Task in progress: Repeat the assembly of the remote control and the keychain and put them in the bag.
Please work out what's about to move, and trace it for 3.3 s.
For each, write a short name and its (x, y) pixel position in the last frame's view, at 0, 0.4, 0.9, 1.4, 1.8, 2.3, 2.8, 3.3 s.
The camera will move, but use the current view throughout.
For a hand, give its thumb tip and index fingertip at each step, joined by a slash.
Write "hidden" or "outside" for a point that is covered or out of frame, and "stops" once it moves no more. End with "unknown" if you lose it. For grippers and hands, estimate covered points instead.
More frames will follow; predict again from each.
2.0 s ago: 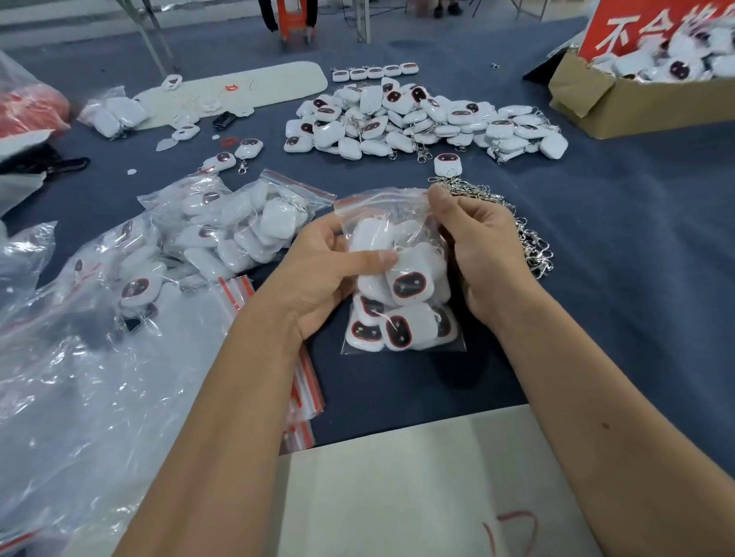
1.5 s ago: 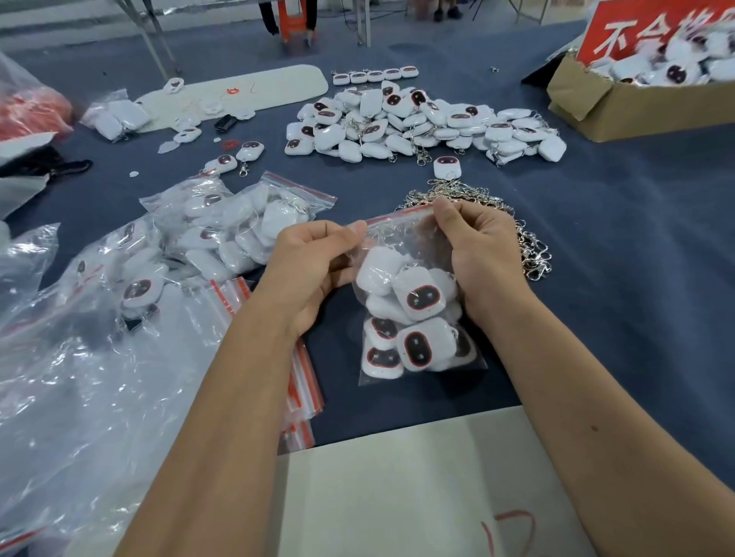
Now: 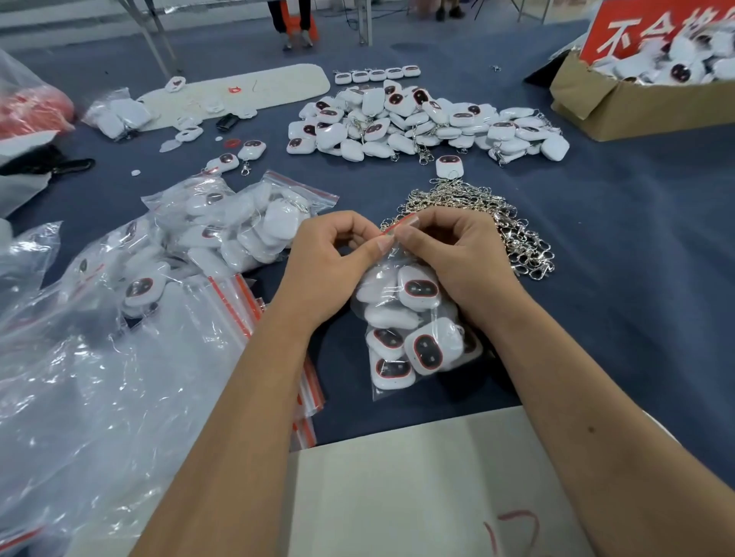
filled zip bag of white remotes: (416, 312) (413, 314) (417, 301) (417, 291) (413, 286) (420, 261) (205, 152) (231, 150)
left hand: (387, 242)/(380, 250) (383, 242)/(384, 249) (377, 229)/(375, 240) (362, 231)/(360, 234) (347, 215)/(354, 225) (426, 267)/(409, 233) (252, 171)/(206, 159) (224, 166)/(237, 168)
right hand: (399, 234)/(397, 238) (395, 234)/(396, 242) (422, 216)/(420, 223) (429, 210)/(432, 216) (441, 204)/(431, 217) (466, 187)/(461, 191) (344, 257)/(340, 259) (240, 348)/(286, 338)

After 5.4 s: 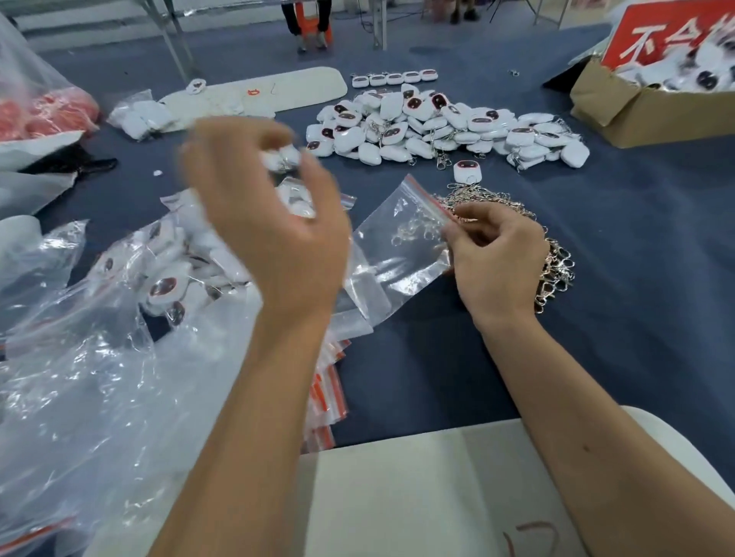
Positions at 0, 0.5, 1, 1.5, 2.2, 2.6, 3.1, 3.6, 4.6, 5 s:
clear zip bag with red strip: (396, 247) (380, 270) (385, 260) (398, 264) (395, 252) (421, 197) (396, 229) (389, 240) (349, 246) (403, 281)
second clear zip bag with red strip: (354, 293) (294, 245) stops
left hand: (308, 154)/(303, 156) (378, 239)/(386, 256) (390, 225)/(389, 249) (388, 221)/(392, 245) (379, 209)/(372, 230) (360, 192)/(372, 212) (345, 213)/(337, 206) (336, 180)/(322, 192) (431, 228)/(421, 237) (381, 214)/(374, 226)
right hand: (445, 221)/(453, 209) (391, 255)/(410, 260) (393, 247)/(399, 260) (417, 227)/(414, 248) (429, 245)/(432, 243) (453, 213)/(448, 205) (412, 247)/(422, 229) (402, 260)/(413, 243) (429, 239)/(427, 240) (421, 249)/(423, 237)

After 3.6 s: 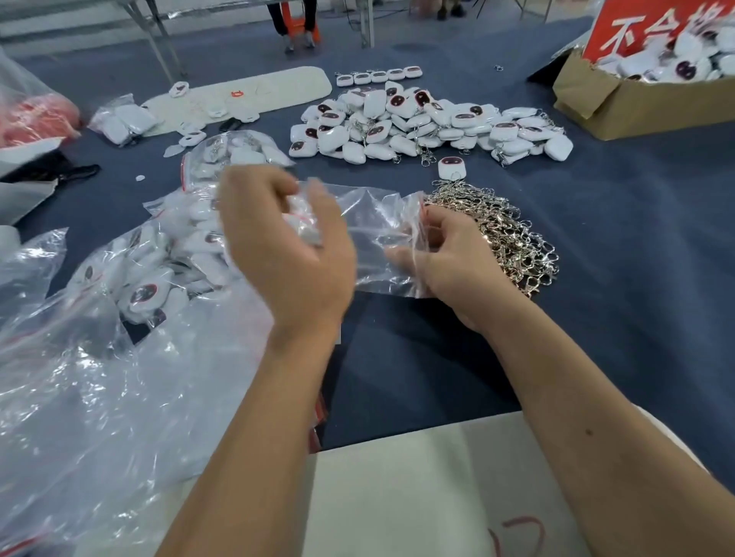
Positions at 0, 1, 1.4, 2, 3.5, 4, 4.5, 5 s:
clear zip bag with red strip: (373, 239) (331, 247) (389, 280) (382, 283) (407, 282) (401, 282) (394, 285) (402, 278)
white remote keychain: (451, 168) (451, 168) (451, 168) (451, 168) (451, 163) (441, 162) (432, 226) (438, 222)
left hand: (313, 181)/(299, 193) (410, 226)/(401, 235) (364, 213)/(358, 225) (363, 228)/(352, 238) (405, 224)/(402, 241) (392, 225)/(394, 248) (390, 233)/(386, 252) (396, 253)/(407, 231)
right hand: (387, 258)/(397, 242) (413, 237)/(411, 238) (406, 247)/(407, 235) (407, 239)/(413, 251) (438, 184)/(430, 177) (443, 172)/(447, 138) (440, 211)/(427, 217) (431, 216)/(430, 215)

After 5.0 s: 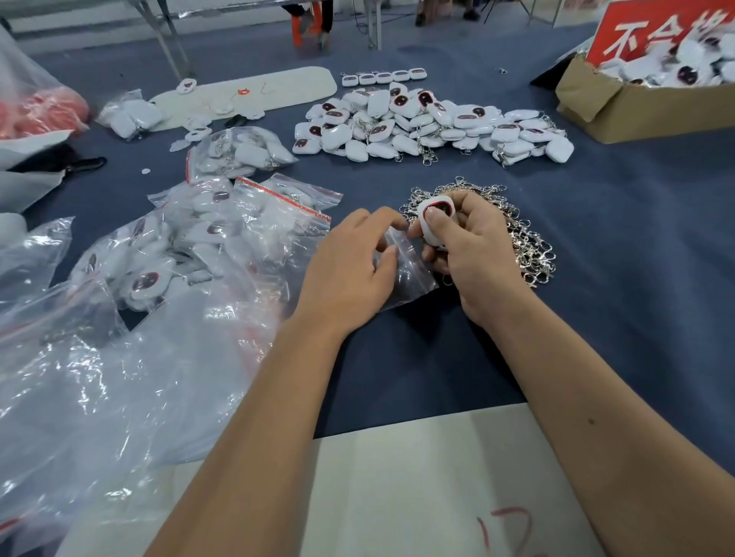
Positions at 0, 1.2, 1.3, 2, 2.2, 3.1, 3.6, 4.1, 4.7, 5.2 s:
clear zip bag with red strip: (400, 273) (400, 276) (400, 273) (399, 262) (401, 256) (419, 278) (411, 280) (397, 282) (388, 283) (387, 283)
white remote keychain: (436, 218) (423, 208) (406, 221) hidden hidden (325, 280) (312, 289) (295, 295) (287, 293) (285, 291)
white remote keychain: hidden hidden hidden hidden hidden hidden (449, 177) (447, 226) (424, 219) (416, 228)
left hand: (394, 248)/(406, 227) (382, 249)/(391, 246) (384, 252)/(390, 248) (380, 229)/(391, 226) (382, 226)/(388, 223) (407, 251)/(420, 252) (391, 256)/(405, 255) (378, 250)/(391, 252) (369, 257)/(381, 256) (367, 256)/(381, 253)
right hand: (430, 212)/(429, 211) (428, 213)/(437, 204) (420, 219)/(427, 220) (414, 248)/(383, 230) (413, 224)/(399, 208) (464, 171)/(469, 153) (440, 183)/(432, 177) (435, 221)/(416, 222) (400, 214)/(406, 213) (417, 217)/(399, 212)

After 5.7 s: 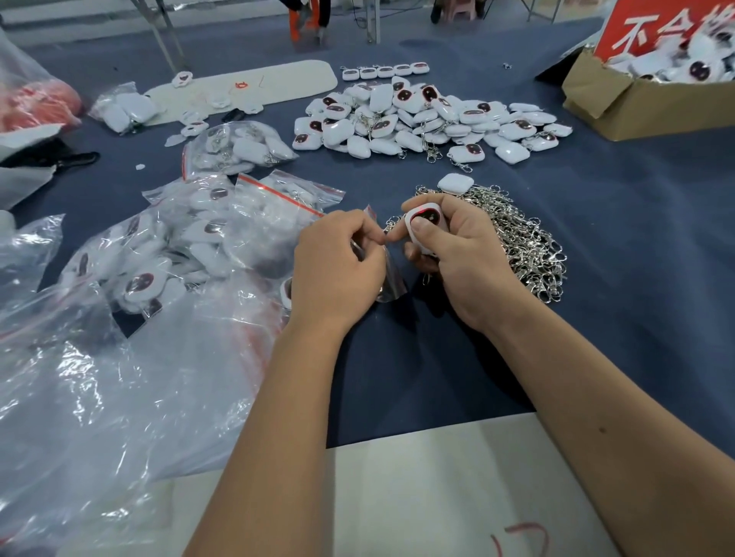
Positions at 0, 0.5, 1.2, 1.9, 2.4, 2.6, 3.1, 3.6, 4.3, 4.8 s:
clear zip bag with red strip: (389, 279) (383, 271) (380, 264) (390, 250) (356, 258) (352, 254) (400, 276) (323, 274) stops
white remote keychain: (286, 293) (284, 292) hidden hidden (324, 278) (324, 278) (312, 278) stops
white remote keychain: (426, 225) (419, 217) (395, 245) (376, 253) (361, 258) (353, 260) hidden hidden hidden hidden
white remote keychain: hidden hidden (498, 246) (482, 245) (471, 245) (485, 215) (426, 214) (419, 217) (426, 215) (435, 206)
left hand: (370, 241)/(384, 243) (359, 242)/(375, 240) (370, 242)/(381, 238) (380, 221)/(390, 213) (446, 251)/(457, 241) (429, 252)/(441, 251) (405, 215)/(408, 223) (407, 225)/(396, 231) (419, 228)/(402, 237) (396, 218)/(406, 217)
right hand: (414, 223)/(407, 210) (413, 229)/(402, 202) (392, 241)/(389, 232) (395, 243)/(381, 222) (461, 250)/(487, 238) (478, 223)/(481, 209) (428, 225)/(413, 195) (431, 202)/(415, 209) (421, 215)/(417, 209) (427, 214)/(432, 184)

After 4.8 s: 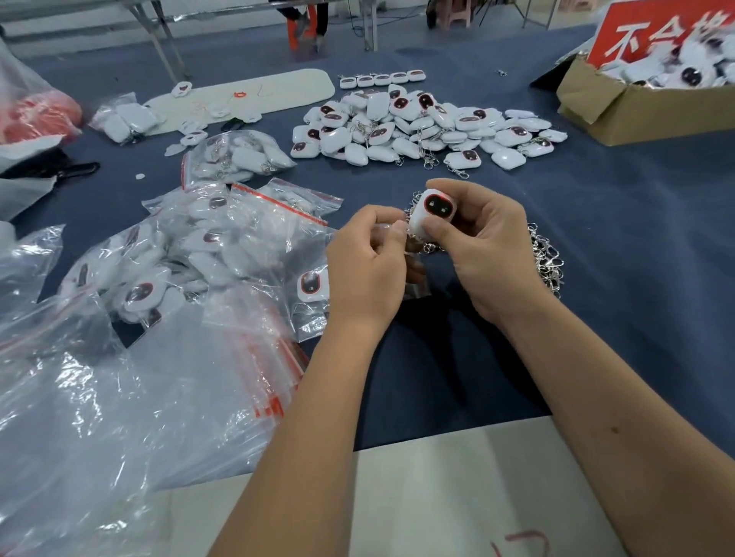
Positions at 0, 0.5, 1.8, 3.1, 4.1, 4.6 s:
clear zip bag with red strip: (322, 281) (324, 279) (386, 233) (319, 283) (317, 284) (315, 287)
white remote keychain: (312, 285) (306, 285) (305, 290) (312, 291) (300, 294) (299, 294)
white remote keychain: (432, 214) (454, 194) hidden hidden hidden hidden
white remote keychain: (450, 189) (450, 189) (450, 189) (417, 236) (432, 218) (425, 218)
left hand: (394, 226)/(403, 225) (408, 248)/(376, 244) (365, 207)/(370, 214) (402, 224)/(401, 226) (395, 231)/(373, 242) (370, 241)/(380, 245)
right hand: (424, 221)/(429, 191) (448, 196)/(457, 178) (446, 209)/(433, 200) (419, 235)/(400, 227) (428, 232)/(432, 213) (428, 230)/(421, 215)

